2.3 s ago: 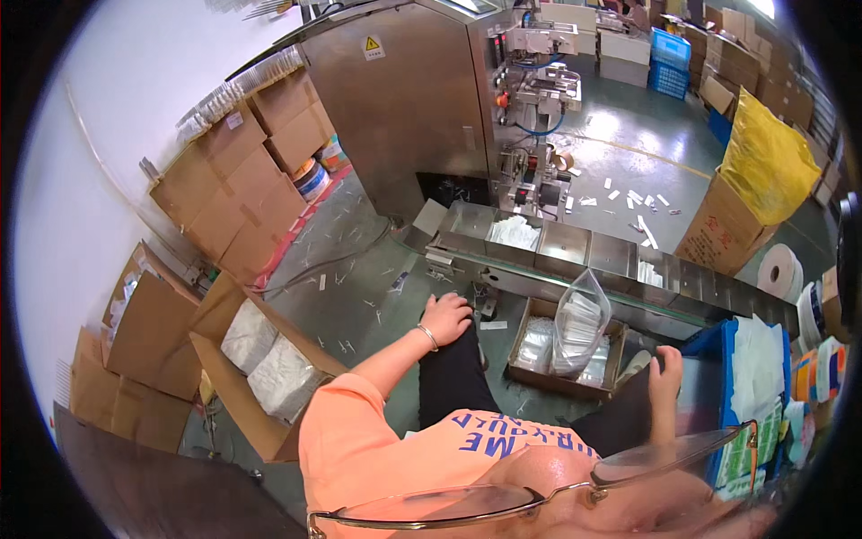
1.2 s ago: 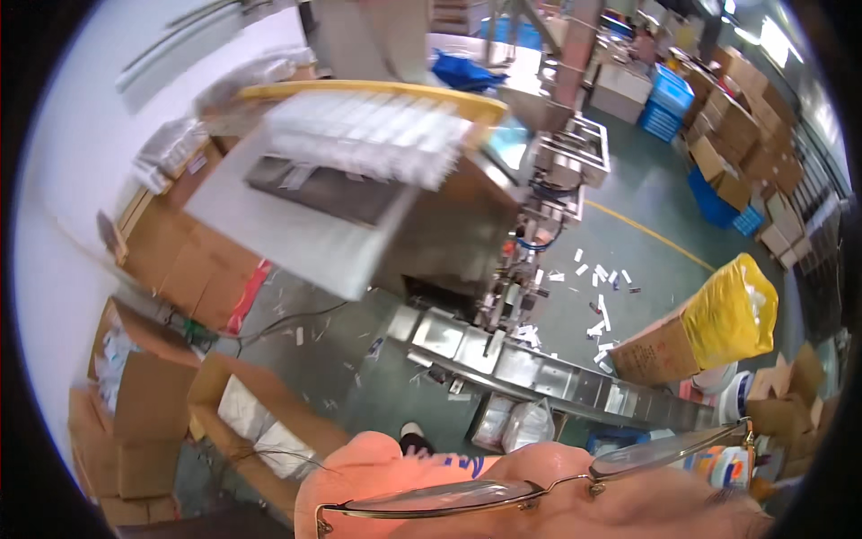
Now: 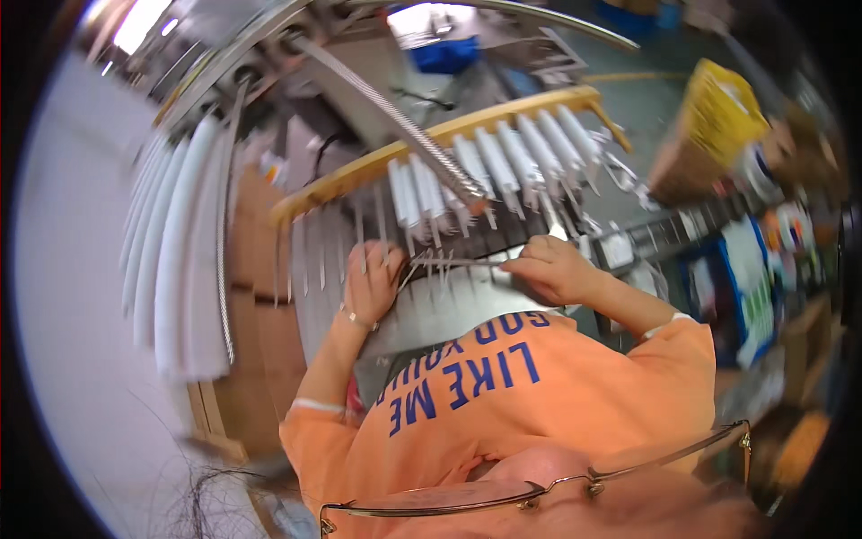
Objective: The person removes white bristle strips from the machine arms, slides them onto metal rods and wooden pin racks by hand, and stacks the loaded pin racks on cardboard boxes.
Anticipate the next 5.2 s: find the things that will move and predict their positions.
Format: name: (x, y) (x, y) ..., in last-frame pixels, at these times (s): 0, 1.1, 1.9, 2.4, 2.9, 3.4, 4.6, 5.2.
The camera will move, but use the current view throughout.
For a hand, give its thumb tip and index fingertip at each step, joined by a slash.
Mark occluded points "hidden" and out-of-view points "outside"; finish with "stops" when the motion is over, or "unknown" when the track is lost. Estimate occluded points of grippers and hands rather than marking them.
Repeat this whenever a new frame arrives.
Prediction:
metal transfer rod: (461, 263) (434, 377) (456, 407) (449, 354) (384, 389) (429, 401) (529, 357) (615, 429)
bunch of white strips: (415, 193) (415, 193) (415, 193) (415, 193) (435, 173) (481, 310) (540, 344) (616, 412)
left hand: (400, 261)/(401, 252) (408, 167)/(409, 168) (501, 352)/(510, 367) (454, 346)/(462, 354) (407, 155)/(411, 158) (419, 161)/(430, 158) (461, 276)/(479, 233) (521, 374)/(503, 390)
right hand: (525, 278)/(508, 268) (522, 438)/(514, 435) (587, 356)/(618, 338) (501, 420)/(502, 413) (476, 432)/(464, 430) (508, 429)/(501, 428) (629, 412)/(633, 407) (730, 399)/(734, 387)

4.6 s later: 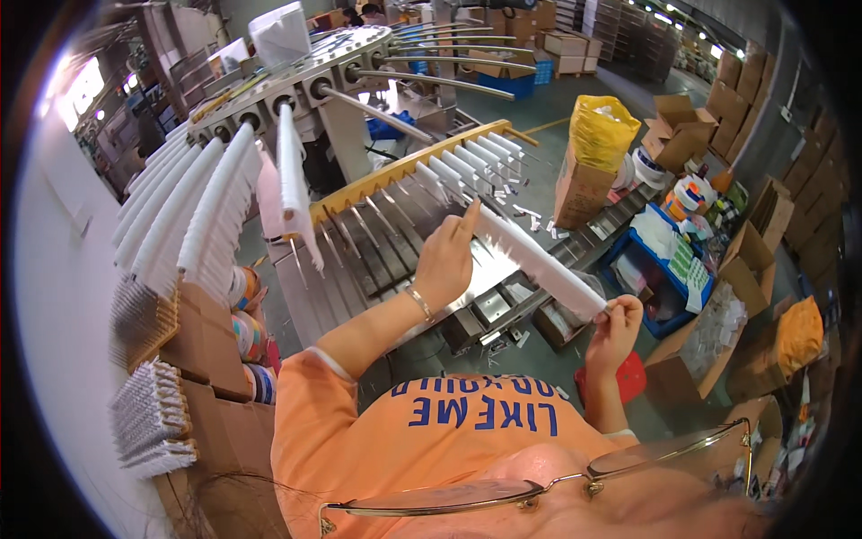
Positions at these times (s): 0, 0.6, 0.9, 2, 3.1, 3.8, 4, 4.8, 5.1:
metal transfer rod: (536, 261) (607, 288) (593, 234) (544, 359) (436, 119) (412, 115) (415, 112) (493, 331) (498, 251)
bunch of white strips: (536, 265) (604, 291) (597, 223) (535, 370) (402, 140) (389, 135) (388, 132) (386, 142) (386, 142)
left hand: (462, 246)/(475, 199) (531, 302)/(522, 323) (565, 297)/(572, 308) (478, 273)/(489, 271) (371, 338)/(379, 333) (360, 344)/(364, 341) (360, 341)/(366, 339) (452, 335)/(480, 310) (497, 262)/(495, 222)
right hand: (620, 304)/(620, 300) (682, 259)/(679, 252) (544, 328)/(563, 321) (631, 432)/(625, 420) (555, 141)/(532, 149) (548, 134)/(517, 172) (556, 141)/(522, 175) (609, 323)/(582, 341) (544, 292)/(552, 273)

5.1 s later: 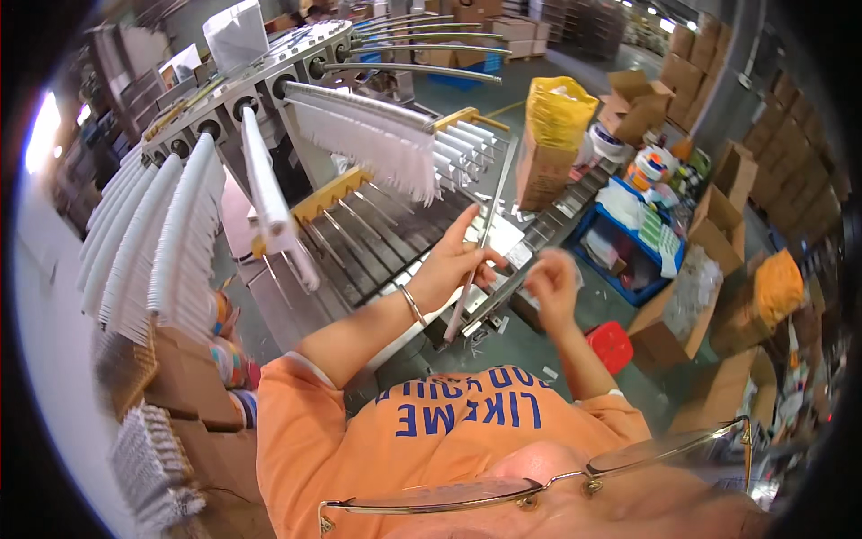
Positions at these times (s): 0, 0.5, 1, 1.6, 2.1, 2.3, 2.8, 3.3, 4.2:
metal transfer rod: (482, 240) (496, 210) (491, 222) (508, 214) (524, 207) (505, 197) (557, 236) (609, 248) (607, 198)
bunch of white strips: hidden (418, 169) (418, 179) (468, 193) (510, 202) (505, 199) (569, 235) (618, 250) (611, 191)
left hand: (483, 251)/(474, 210) (425, 231)/(421, 220) (385, 184)/(391, 178) (402, 176)/(411, 167) (432, 197)/(419, 159) (437, 201)/(429, 156) (490, 208)/(498, 191) (541, 268)/(536, 286) (612, 269)/(614, 270)
right hand: (533, 276)/(539, 256) (559, 263)/(556, 247) (531, 257)/(525, 240) (548, 244)/(545, 238) (573, 239)/(565, 236) (572, 242)/(561, 237) (636, 260)/(635, 255) (672, 224)/(671, 217) (621, 273)/(621, 267)

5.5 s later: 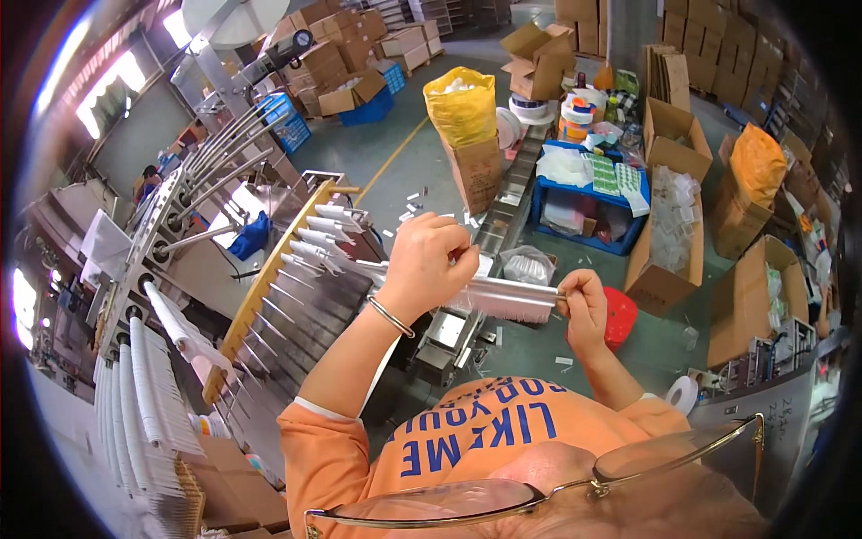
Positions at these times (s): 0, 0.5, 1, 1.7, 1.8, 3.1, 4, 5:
metal transfer rod: (478, 287) (481, 285) (492, 263) (398, 209) (395, 204) (234, 212) (489, 175) (386, 262)
bunch of white strips: (492, 296) (487, 290) (500, 271) (394, 237) (386, 234) (224, 241) stops
left hand: (472, 250)/(456, 257) (374, 223)/(368, 204) (393, 247)/(406, 248) (276, 240)/(275, 214) (269, 236)/(265, 207) (319, 435)/(318, 432) (337, 416)/(337, 404) (356, 293)/(342, 279)
right hand: (571, 287)/(567, 285) (610, 261)/(606, 256) (603, 244)/(599, 240) (592, 198)/(568, 203) (590, 192)/(565, 196) (303, 151)/(310, 192) (635, 173)/(604, 201) (460, 287)/(445, 280)

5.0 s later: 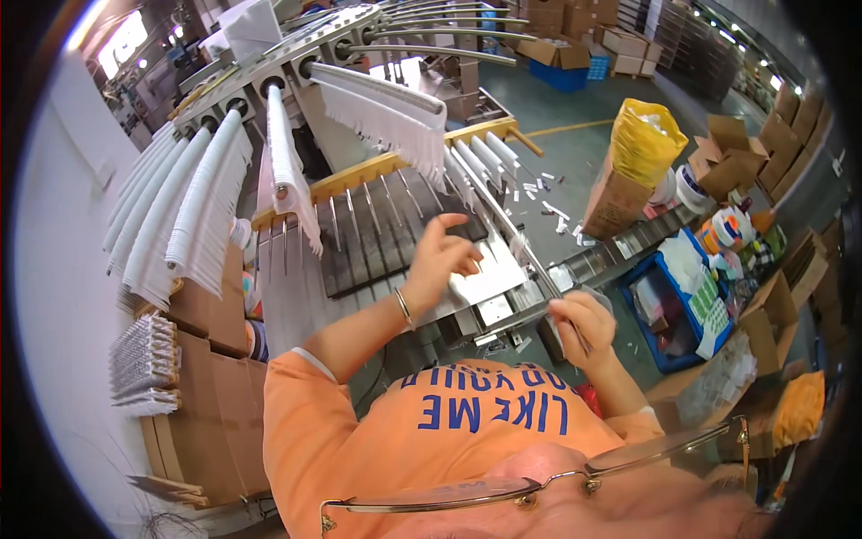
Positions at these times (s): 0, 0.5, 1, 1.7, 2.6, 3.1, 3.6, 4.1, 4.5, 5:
metal transfer rod: (519, 243) (500, 247) (534, 267) (535, 234) (611, 307) (662, 234) (647, 269) (645, 300) (632, 293) (618, 121)
bunch of white strips: (462, 168) (466, 189) (520, 250) (522, 226) (610, 311) (668, 225) (647, 291) (638, 310) (625, 304) (606, 137)
left hand: (465, 239)/(460, 215) (435, 186)/(447, 183) (435, 166)/(437, 171) (467, 193)/(461, 150) (534, 302)/(515, 318) (624, 306)/(628, 317) (635, 277)/(647, 271) (606, 199)/(608, 193) (568, 211)/(574, 215) (484, 71)/(495, 42)
right hand: (559, 315)/(555, 302) (530, 294)/(525, 278) (578, 330)/(574, 318) (570, 286)/(565, 276) (695, 288)/(694, 277) (607, 320)/(619, 317) (665, 363)/(671, 358) (678, 387)/(682, 384) (709, 362)/(704, 349) (738, 202)/(720, 186)

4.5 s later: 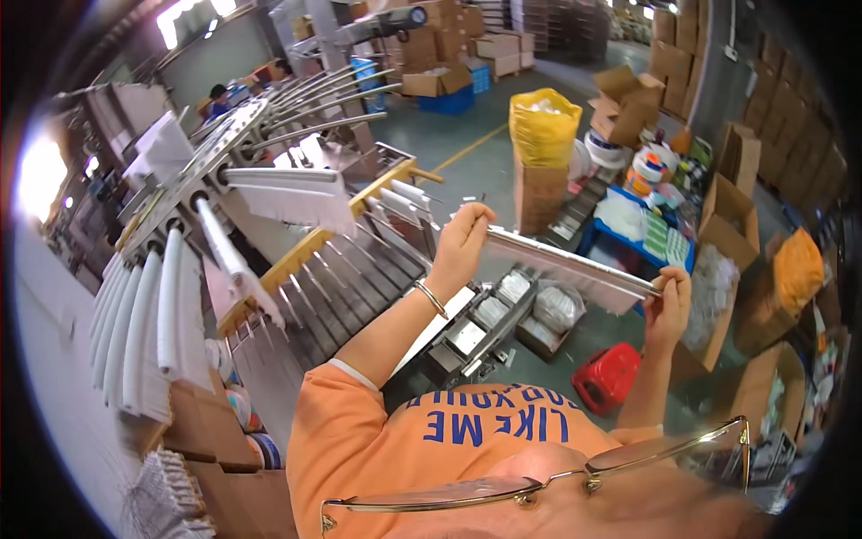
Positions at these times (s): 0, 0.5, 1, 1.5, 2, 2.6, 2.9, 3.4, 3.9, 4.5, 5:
metal transfer rod: (566, 259) (485, 122) (349, 118) (333, 125) (357, 125) (479, 113) (550, 149) (463, 271) (454, 255) (458, 248) (489, 251)
bunch of white strips: (563, 269) (481, 141) (335, 144) (336, 143) (328, 142) stops
bunch of white strips: (405, 201) (405, 201) (405, 201) (405, 201) (405, 201) (405, 201) (405, 201) (405, 201) (405, 201) (397, 204) (474, 250)
left hand: (480, 217)/(487, 217) (365, 128)/(365, 100) (421, 277)/(427, 262) (370, 334)/(373, 328) (380, 318)/(384, 313) (414, 293)/(417, 285) (423, 282)/(429, 271) (462, 261)/(455, 225) (388, 243)/(387, 238) (380, 219)/(389, 218) (390, 230)/(391, 216)
right hand: (668, 279)/(658, 272) (620, 134)/(598, 131) (426, 95)/(416, 100) (432, 87)/(424, 116) (455, 89)/(442, 120) (592, 100)/(569, 118) (643, 158)/(627, 172) (511, 278)/(510, 259) (514, 305)/(505, 296) (502, 282)/(494, 268) (541, 286)/(531, 274)

